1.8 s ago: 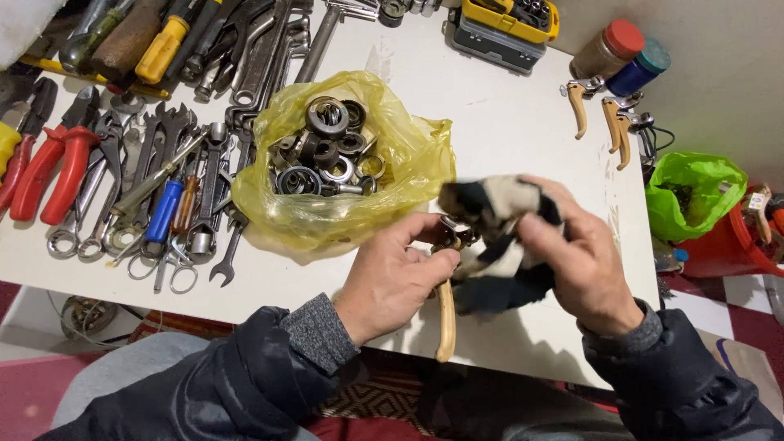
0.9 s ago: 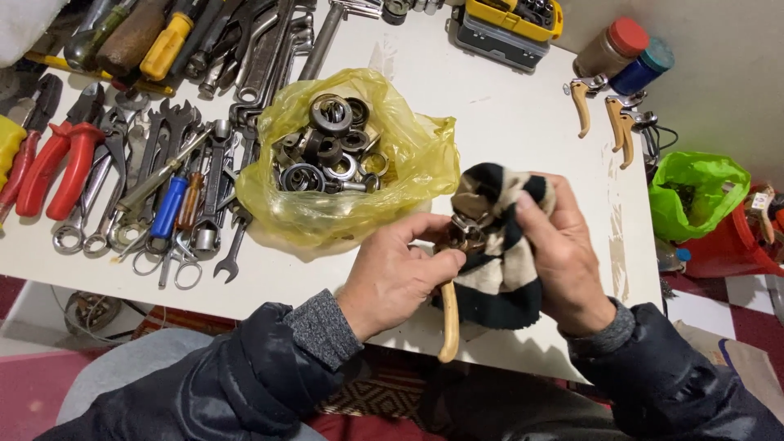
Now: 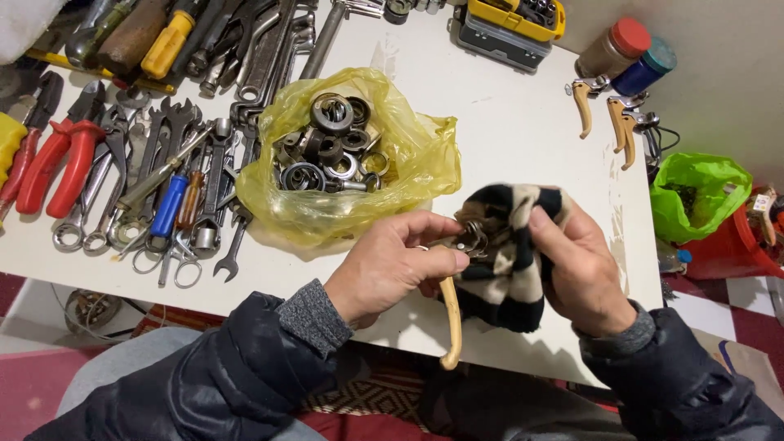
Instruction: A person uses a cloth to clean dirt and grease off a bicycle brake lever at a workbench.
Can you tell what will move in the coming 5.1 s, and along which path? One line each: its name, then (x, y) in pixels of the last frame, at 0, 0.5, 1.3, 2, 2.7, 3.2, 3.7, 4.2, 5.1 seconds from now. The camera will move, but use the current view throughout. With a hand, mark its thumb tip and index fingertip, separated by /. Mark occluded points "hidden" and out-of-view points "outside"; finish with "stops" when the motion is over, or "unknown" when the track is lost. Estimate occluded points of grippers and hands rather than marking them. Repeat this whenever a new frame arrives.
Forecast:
brake lever with tan handle: (448, 289) (448, 273) (448, 274) (444, 281) (459, 258) (467, 257) (453, 251) (452, 269) (441, 257)
black and cream striped cloth: (508, 257) (522, 302) (523, 306) (508, 294) (520, 299) (517, 289) (504, 294) (508, 284) (504, 299)
left hand: (464, 263)/(461, 234) (458, 265)/(468, 239) (464, 272)/(475, 244) (471, 266)/(469, 224) (470, 266)/(481, 232) (475, 262)/(481, 250) (475, 267)/(473, 249) (477, 270)/(490, 267) (473, 268)/(478, 256)
right hand: (536, 206)/(516, 204) (499, 251)/(485, 243) (501, 247)/(486, 241) (497, 246)/(482, 225) (505, 257)/(487, 238) (521, 249)/(511, 232) (501, 258)/(499, 238) (485, 276)/(478, 260) (481, 264)/(478, 254)

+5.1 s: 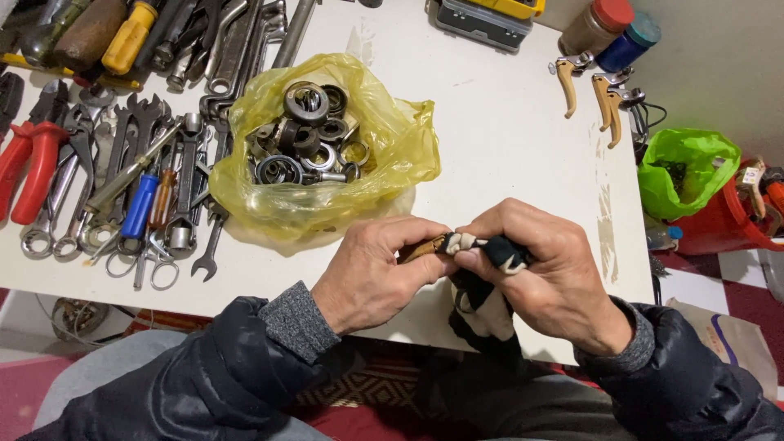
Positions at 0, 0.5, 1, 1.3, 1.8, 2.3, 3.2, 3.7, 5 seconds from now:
brake lever with tan handle: (423, 249) (424, 234) (425, 220) (428, 241) (453, 255) (442, 236) (429, 236) (434, 239) (423, 245)
black and cream striped cloth: (486, 289) (493, 295) (499, 274) (492, 287) (506, 270) (506, 259) (456, 279) (467, 254) (459, 268)
left hand: (455, 259)/(460, 246) (449, 290)/(439, 294) (441, 229)/(442, 202) (430, 207)/(446, 254) (456, 276)/(475, 229) (447, 258)/(432, 182) (432, 253)/(427, 196) (440, 255)/(429, 197) (417, 257)/(431, 202)
right hand: (462, 254)/(459, 244) (460, 261)/(454, 253) (508, 217)/(494, 201) (489, 225)/(470, 214) (514, 201)/(497, 187) (525, 210)/(521, 193) (445, 236)/(449, 229) (476, 208)/(482, 200) (465, 228)/(466, 211)

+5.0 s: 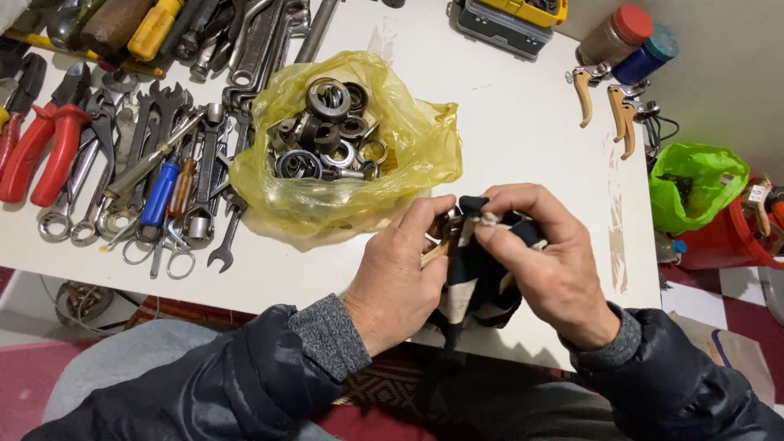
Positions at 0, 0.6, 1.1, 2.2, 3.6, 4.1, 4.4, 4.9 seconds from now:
brake lever with tan handle: (441, 245) (446, 237) (442, 264) (448, 267) (448, 268) (448, 269) (445, 238) (465, 263)
black and cream striped cloth: (478, 269) (480, 273) (479, 289) (485, 267) (461, 273) (479, 282) (503, 254) (498, 280)
left hand: (434, 257)/(451, 202) (448, 252)/(445, 182) (460, 249)/(461, 210) (460, 240)/(462, 214) (462, 228)/(449, 195) (464, 241)/(456, 200) (463, 245)/(460, 201) (477, 266)/(479, 242)
right hand: (485, 230)/(487, 213) (486, 232)/(491, 211) (472, 237)/(479, 214) (496, 220)/(493, 199) (474, 244)/(458, 227) (485, 242)/(470, 236) (538, 216)/(521, 206) (484, 250)/(496, 245)

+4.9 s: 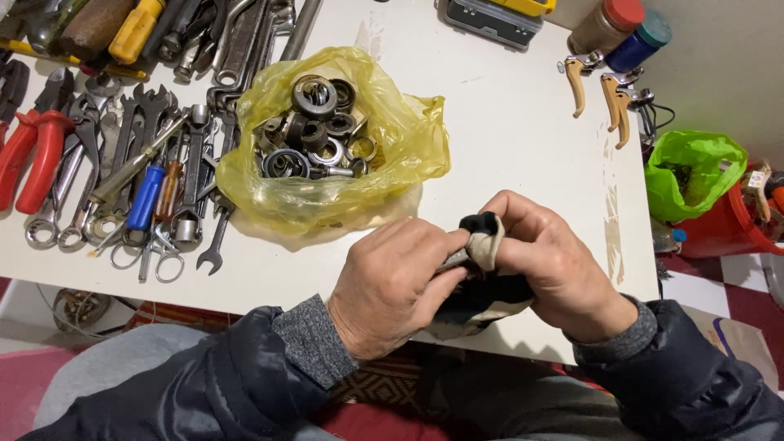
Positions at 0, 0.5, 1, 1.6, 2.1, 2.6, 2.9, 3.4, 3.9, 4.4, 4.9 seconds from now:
brake lever with tan handle: (453, 260) (443, 238) (435, 253) (452, 266) (446, 261) (448, 260) (448, 264) (445, 254) (440, 262) stops
black and cream striped cloth: (488, 277) (495, 257) (474, 271) (489, 291) (486, 298) (488, 297) (489, 298) (479, 294) stops
left hand: (465, 263)/(467, 239) (455, 250)/(454, 221) (463, 268)/(445, 240) (466, 288)/(455, 259) (464, 286)/(459, 251) (464, 287)/(459, 251) (465, 291)/(459, 258) (466, 278)/(451, 252) (450, 279)/(444, 247) (459, 281)/(440, 259) (457, 280)/(452, 246)
right hand: (473, 246)/(486, 241) (512, 221)/(512, 196) (465, 243)/(463, 254) (474, 259)/(480, 266) (486, 275)/(466, 257) (480, 270)/(473, 261) (468, 254)/(481, 268) (473, 273)/(465, 267) (466, 263)/(458, 278) (463, 248)/(483, 279) (470, 256)/(470, 275)

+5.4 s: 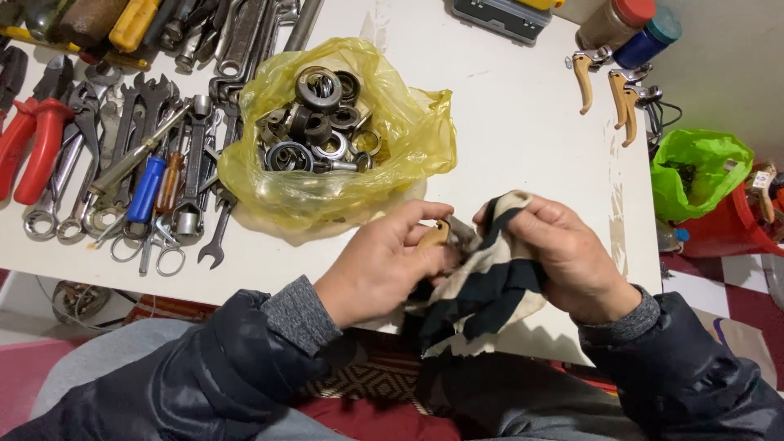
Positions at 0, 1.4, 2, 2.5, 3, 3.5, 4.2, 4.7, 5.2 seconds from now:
brake lever with tan handle: (437, 235) (449, 260) (443, 262) (444, 266) (459, 247) (448, 251) (457, 265) (454, 263) (448, 248)
black and cream striped cloth: (490, 272) (488, 281) (484, 284) (494, 289) (487, 296) (500, 285) (501, 300) (502, 292) (496, 282)
left hand: (455, 252)/(456, 216) (461, 240)/(479, 264) (461, 217)/(456, 277) (463, 236)/(459, 273) (473, 271)/(461, 263) (477, 272)/(487, 232) (485, 293)/(494, 275) (476, 285)/(477, 240) (476, 261)/(464, 272)
right hand: (504, 212)/(477, 220) (484, 242)/(483, 241) (472, 253)/(477, 251) (496, 240)/(485, 241) (484, 250)/(487, 249) (502, 233)/(519, 220) (494, 264)/(486, 258) (487, 263)/(493, 245) (493, 234)/(508, 221)

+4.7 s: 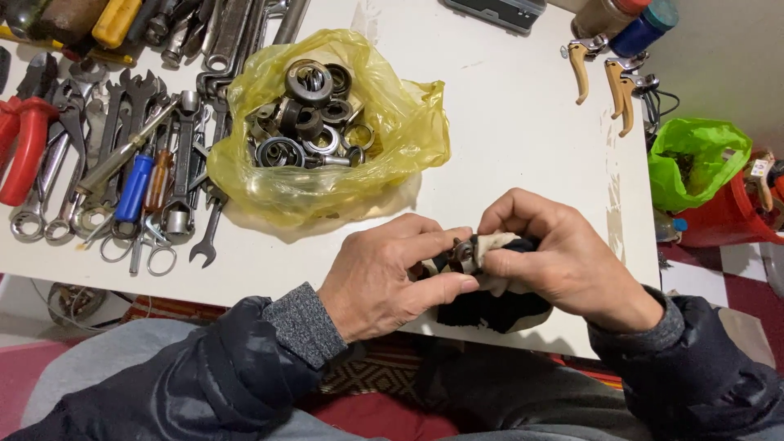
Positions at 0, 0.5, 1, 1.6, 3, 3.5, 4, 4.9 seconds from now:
brake lever with tan handle: (446, 260) (440, 245) (433, 230) (411, 242) (462, 198) (494, 206) (528, 141) (431, 141)
black and cream striped cloth: (495, 288) (489, 278) (480, 272) (507, 235) (492, 299) (576, 187) (617, 189) (592, 187)
left hand: (468, 282)/(469, 236) (467, 257)/(456, 269) (448, 226)/(458, 201) (419, 196)/(439, 195) (468, 198)/(456, 177) (529, 214)/(471, 181) (534, 175)/(496, 128) (417, 140)/(424, 150)
right hand: (480, 259)/(485, 240) (485, 230)/(500, 216) (480, 222)/(480, 201) (559, 209)/(559, 163) (478, 251)/(461, 235) (514, 226)/(503, 194) (602, 177)/(659, 152) (700, 120)/(665, 114)

